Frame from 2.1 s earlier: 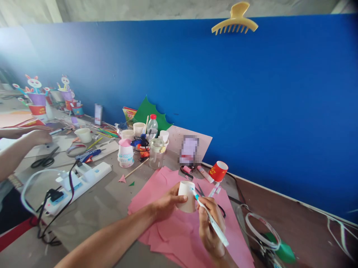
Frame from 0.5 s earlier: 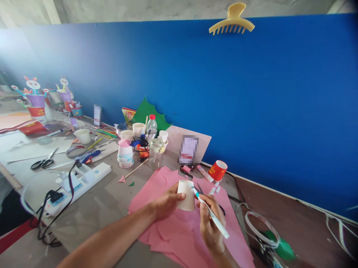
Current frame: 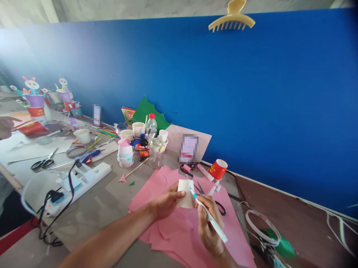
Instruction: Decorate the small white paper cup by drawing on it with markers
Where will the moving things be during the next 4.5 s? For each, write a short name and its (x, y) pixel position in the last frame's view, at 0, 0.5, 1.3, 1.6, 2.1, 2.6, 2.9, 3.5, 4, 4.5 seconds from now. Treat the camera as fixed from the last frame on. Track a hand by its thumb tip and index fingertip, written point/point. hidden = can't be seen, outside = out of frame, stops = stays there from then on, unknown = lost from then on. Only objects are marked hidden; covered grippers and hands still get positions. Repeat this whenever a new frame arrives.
white marker with teal tip: (209, 216) (208, 217) (209, 216) (208, 217) (208, 216) (209, 213) (209, 212) (211, 212) (211, 211) (214, 209)
right hand: (201, 205)/(196, 200) (201, 207)/(196, 201) (202, 205)/(196, 199) (201, 206)/(196, 200) (202, 205)/(196, 199) (202, 203)/(197, 197) (204, 202)/(198, 197) (204, 203)/(199, 197) (205, 201)/(200, 196) (209, 203)/(203, 193)

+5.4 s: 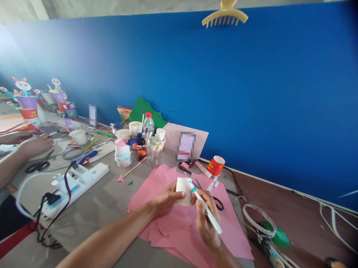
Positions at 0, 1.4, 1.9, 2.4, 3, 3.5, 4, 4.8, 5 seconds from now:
white marker with teal tip: (206, 208) (208, 207) (209, 205) (209, 203) (207, 209) (209, 207) (209, 206) (210, 206) (214, 203)
right hand: (200, 199)/(196, 193) (202, 197)/(198, 192) (204, 196)/(198, 192) (204, 194)/(198, 192) (200, 200)/(195, 195) (202, 197)/(197, 193) (203, 198)/(198, 193) (203, 196)/(198, 194) (210, 195)/(204, 188)

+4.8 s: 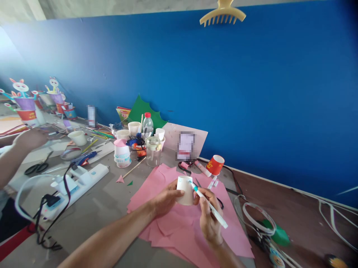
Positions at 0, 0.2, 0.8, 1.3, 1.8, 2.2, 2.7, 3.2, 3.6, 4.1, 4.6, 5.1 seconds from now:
right hand: (203, 196)/(198, 193) (210, 195)/(204, 188) (203, 199)/(198, 189) (202, 198)/(196, 191) stops

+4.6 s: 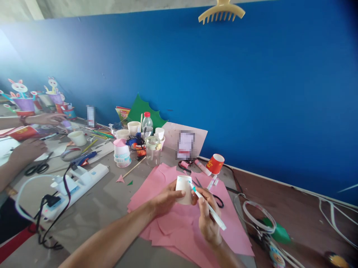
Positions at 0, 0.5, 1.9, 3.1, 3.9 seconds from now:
white marker with teal tip: (208, 206) (209, 205) (211, 203) (203, 213) (190, 226)
left hand: (187, 193)/(194, 189) (186, 192)/(193, 188) (186, 193)/(193, 187) (187, 193)/(188, 196) unknown
right hand: (203, 197)/(195, 191) (203, 196)/(196, 191) (206, 195)/(198, 190) (197, 206)/(192, 191) (184, 221)/(180, 201)

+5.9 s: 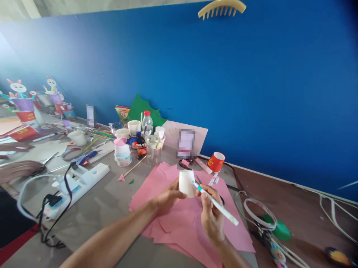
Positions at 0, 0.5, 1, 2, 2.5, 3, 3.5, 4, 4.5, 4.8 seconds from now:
white marker with teal tip: (215, 203) (217, 206) (217, 204) (217, 203) (216, 202) (218, 203) (217, 201) (220, 199) (223, 199) (224, 199)
left hand: (186, 198)/(193, 183) (187, 197)/(193, 183) (191, 196)/(195, 183) (191, 196)/(194, 182) (191, 195)/(193, 182) (191, 195)/(194, 181) (191, 195)/(193, 182) (189, 194)/(194, 179) (184, 193)/(190, 177) (180, 190)/(189, 175)

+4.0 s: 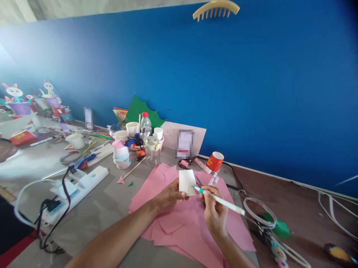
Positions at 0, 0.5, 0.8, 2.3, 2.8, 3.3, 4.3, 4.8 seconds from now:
small white paper cup: (187, 183) (186, 181) (185, 180) (186, 177) (186, 176) (181, 172) (188, 180) (191, 185)
white marker with teal tip: (219, 199) (222, 199) (223, 199) (214, 203) (211, 201) (204, 197) (191, 181) (191, 181)
left hand: (188, 195)/(193, 180) (183, 194)/(189, 178) (180, 192)/(188, 176) (177, 178)/(190, 176) (177, 178)/(190, 180) (178, 178)/(182, 172) (183, 184)/(192, 179) (185, 190)/(193, 182)
right hand: (207, 190)/(201, 190) (207, 188)/(204, 189) (209, 188)/(202, 190) (196, 192)/(202, 177) (196, 190)/(201, 177) (197, 190)/(200, 177) (198, 195)/(197, 176) (196, 196)/(193, 180)

